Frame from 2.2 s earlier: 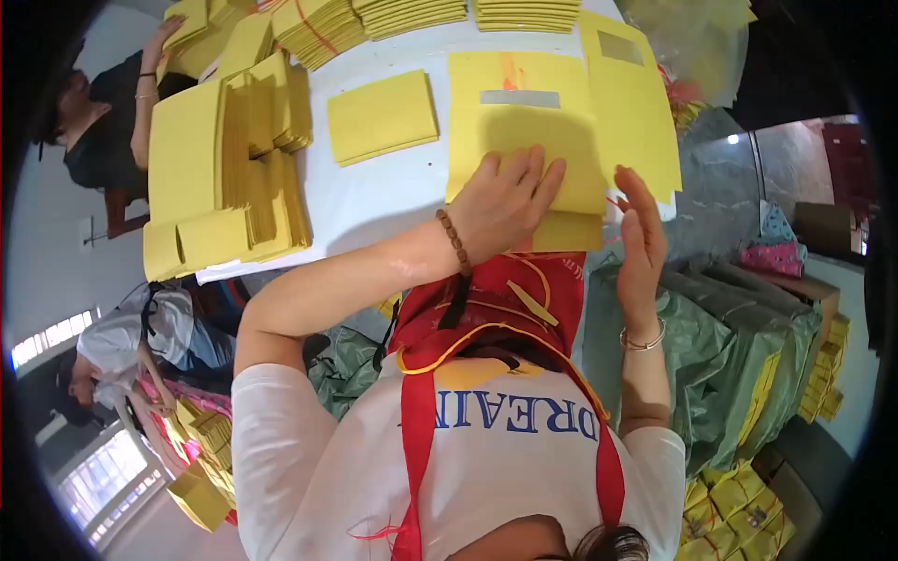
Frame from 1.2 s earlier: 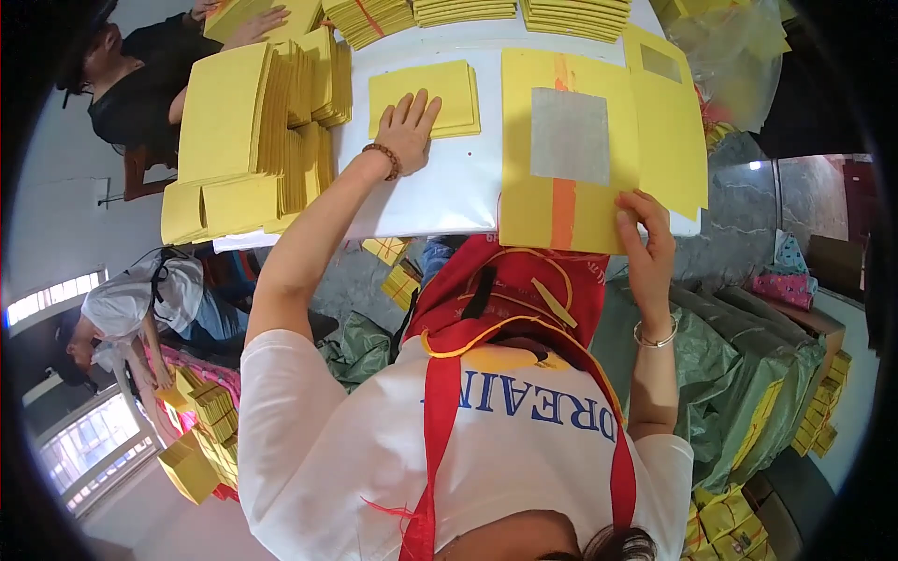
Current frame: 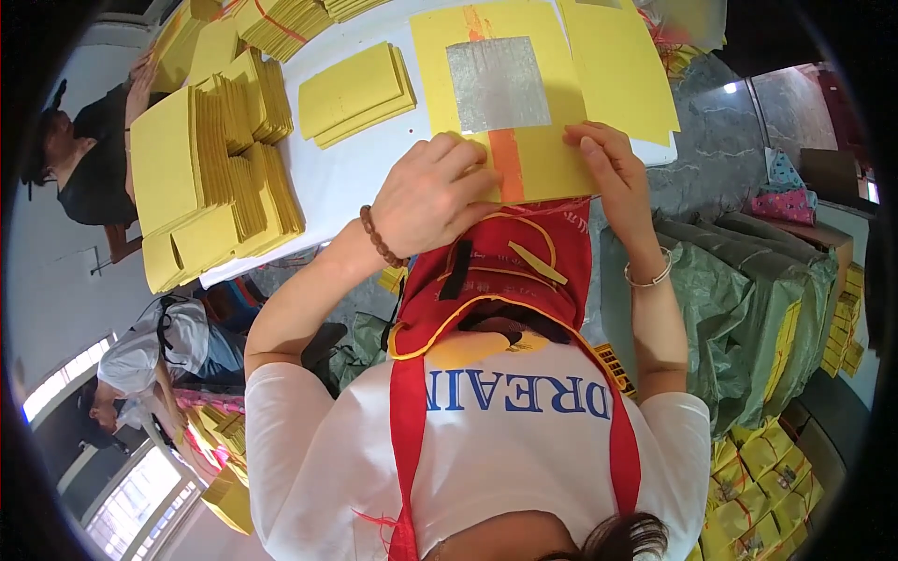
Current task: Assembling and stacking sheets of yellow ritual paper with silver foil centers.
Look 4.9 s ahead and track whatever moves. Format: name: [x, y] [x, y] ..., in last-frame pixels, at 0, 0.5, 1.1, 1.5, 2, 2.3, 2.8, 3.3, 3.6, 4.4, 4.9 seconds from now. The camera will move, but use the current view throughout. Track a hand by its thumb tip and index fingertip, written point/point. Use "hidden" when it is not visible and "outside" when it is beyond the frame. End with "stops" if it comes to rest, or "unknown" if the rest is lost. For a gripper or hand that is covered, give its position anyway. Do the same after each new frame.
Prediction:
yellow foil-centered paper bunch: [501, 98] [500, 93] [499, 90] [502, 86] [511, 118] [525, 136] [509, 112] [509, 114] [508, 116] [506, 108] [403, 59]
left hand: [487, 197]/[492, 179] [478, 178]/[478, 169] [478, 162]/[475, 164] [483, 172]/[487, 150] [432, 172]/[474, 145] [445, 177]/[454, 161] [453, 111]/[445, 136] [458, 95]/[439, 54] [538, 173]/[541, 107] [521, 178]/[546, 126] [389, 102]/[407, 46]
right hand: [583, 145]/[571, 132] [597, 139]/[571, 134] [607, 134]/[571, 130] [567, 162]/[569, 138] [576, 167]/[583, 136] [573, 189]/[566, 164] [561, 132]/[566, 103] [560, 130]/[567, 102] [560, 131]/[566, 102] [556, 198]/[550, 162] [577, 195]/[589, 145]

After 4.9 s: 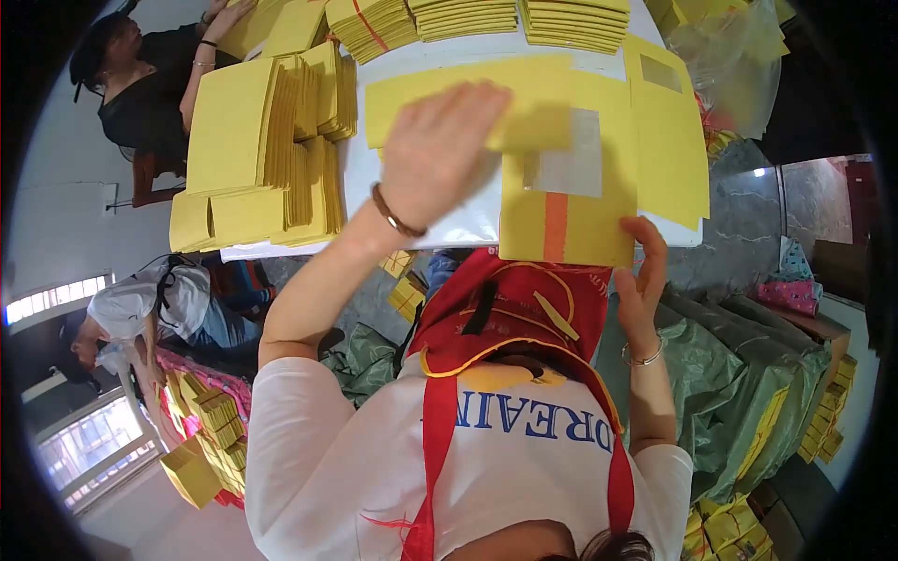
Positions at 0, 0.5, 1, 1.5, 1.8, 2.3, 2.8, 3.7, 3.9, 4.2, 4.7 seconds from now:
yellow foil-centered paper bunch: [498, 107] [424, 111] [420, 110] stops
yellow foil-centered paper bunch: [568, 165] [568, 165] [568, 165] [568, 165] [568, 165] [562, 164] [567, 165] [570, 163] [566, 157] [565, 167] [563, 224]
left hand: [469, 141]/[502, 94] [424, 136]/[441, 109] [426, 152]/[433, 111] [482, 193]/[508, 165] [523, 259]/[541, 229] [517, 259]/[542, 234] [524, 231]/[521, 223] [532, 238]/[534, 213] [514, 218]/[533, 183] [491, 188]/[527, 173] [492, 244]/[523, 228]
right hand: [612, 263]/[632, 221] [594, 260]/[600, 238] [592, 257]/[598, 238] [591, 254]/[596, 237] [598, 249]/[600, 237] [607, 234]/[603, 228] [604, 245]/[602, 233] [601, 238]/[606, 221] [606, 230]/[609, 215] [607, 244]/[621, 205] [608, 272]/[614, 236]

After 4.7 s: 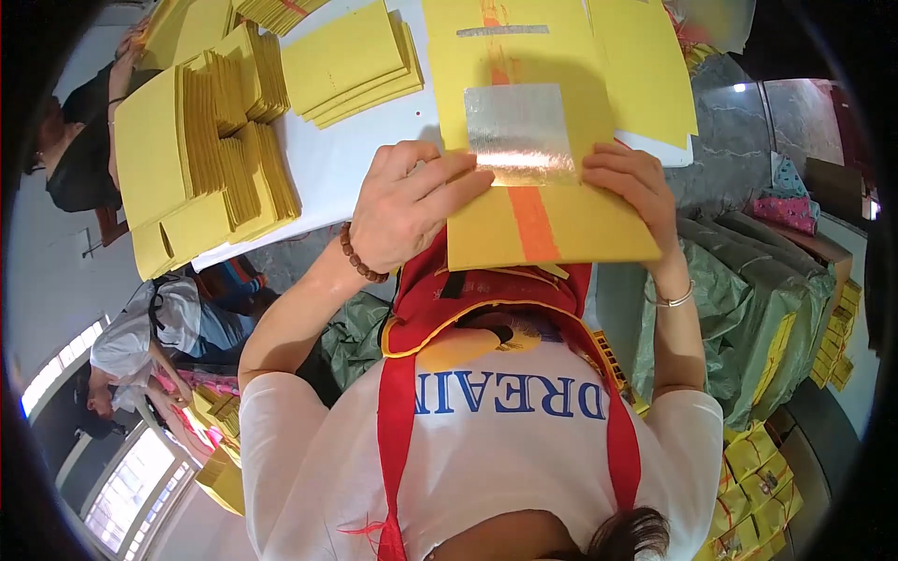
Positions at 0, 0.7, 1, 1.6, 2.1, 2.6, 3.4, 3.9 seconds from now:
yellow foil-centered paper bunch: [526, 161] [517, 91] [516, 89] [518, 90] [525, 89] [534, 89] [343, 19] [349, 60]
left hand: [449, 196]/[481, 171] [459, 100]/[464, 119] [459, 96]/[454, 100] [450, 98]/[423, 67] [540, 128]/[554, 66] [525, 136]/[541, 76] [331, 58]/[346, 8] [353, 99]/[359, 57]
right hand: [591, 209]/[593, 167] [578, 123]/[580, 88] [580, 117]/[582, 85] [579, 114]/[583, 85] [572, 112]/[581, 81] [540, 189]/[553, 135] [613, 162]/[614, 132] [594, 166]/[592, 143]

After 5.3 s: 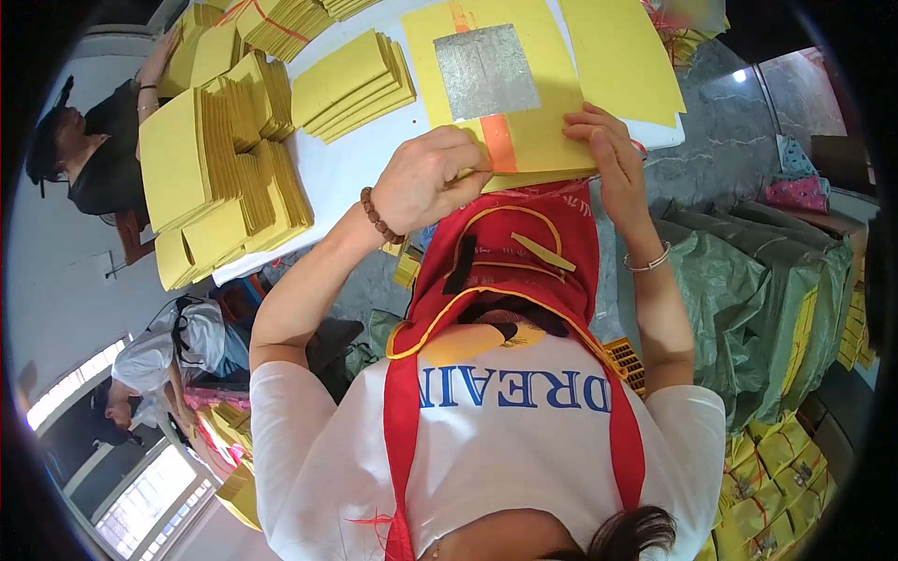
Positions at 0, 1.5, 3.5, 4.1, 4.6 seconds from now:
left hand: [480, 178]/[479, 171] [452, 149]/[464, 109] [536, 121]/[546, 74] [529, 139]/[539, 86] [527, 160]/[544, 109]
right hand: [594, 132]/[568, 132] [573, 147]/[574, 124] [562, 108]/[567, 81] [549, 183]/[549, 152] [573, 166]/[570, 137]

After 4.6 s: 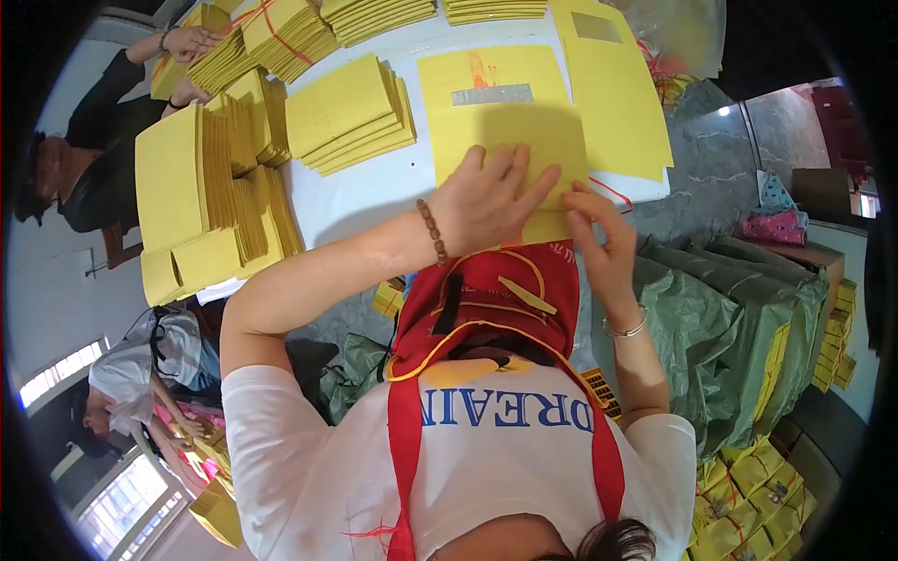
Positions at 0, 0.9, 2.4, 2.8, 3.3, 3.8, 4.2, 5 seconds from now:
yellow foil-centered paper bunch: [508, 154] [346, 100] [335, 100] stops
yellow foil-centered paper bunch: hidden [508, 139] [501, 138] [502, 136] [500, 131] [502, 128] [516, 194] [513, 162]
left hand: [522, 215]/[544, 168] [347, 135]/[356, 105] [485, 231]/[483, 217] [482, 209]/[473, 206] [479, 198]/[470, 200] [455, 197]/[476, 159] [451, 239]/[479, 218] [457, 175]/[444, 154]
right hand: [565, 224]/[565, 197] [564, 217]/[562, 197] [572, 196]/[566, 188] [575, 190]/[565, 187] [566, 209]/[566, 192] [568, 191]/[576, 162] [571, 233]/[572, 201] [561, 181]/[567, 151]

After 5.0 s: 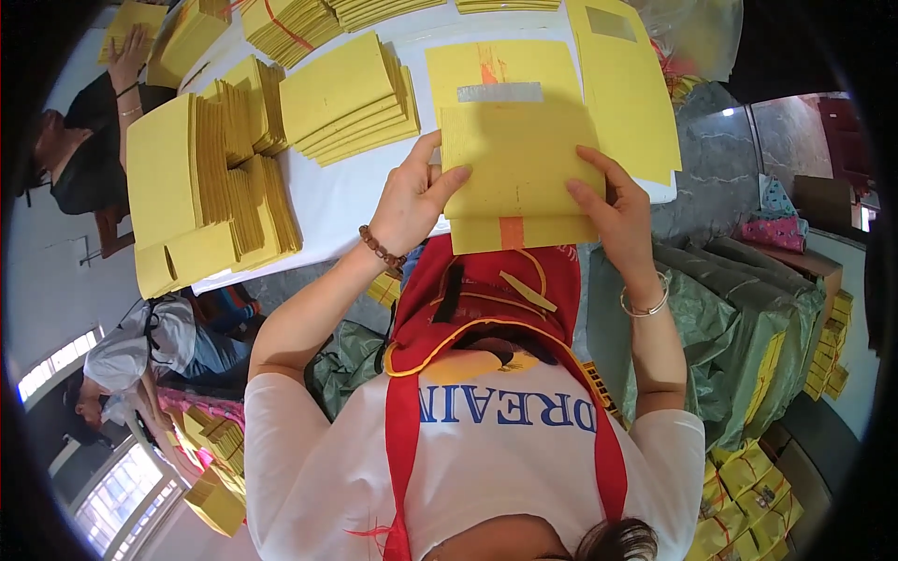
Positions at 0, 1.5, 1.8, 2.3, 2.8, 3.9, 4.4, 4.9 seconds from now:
yellow foil-centered paper bunch: [521, 158] [523, 152] [520, 151] [521, 150] [479, 96] [340, 92] [340, 91] [337, 82]
left hand: [462, 170]/[449, 147] [545, 178]/[553, 123] [539, 185]/[547, 132] [528, 214]/[549, 171] [430, 132]/[461, 85] [361, 115]/[352, 99] [359, 107]/[350, 95] [343, 84]/[341, 85]
right hand: [570, 182]/[577, 150] [567, 167]/[574, 138] [575, 188]/[587, 152] [544, 230]/[547, 196] [602, 210]/[613, 172] [574, 211]/[574, 189] [567, 211]/[567, 191] [562, 207]/[562, 190]

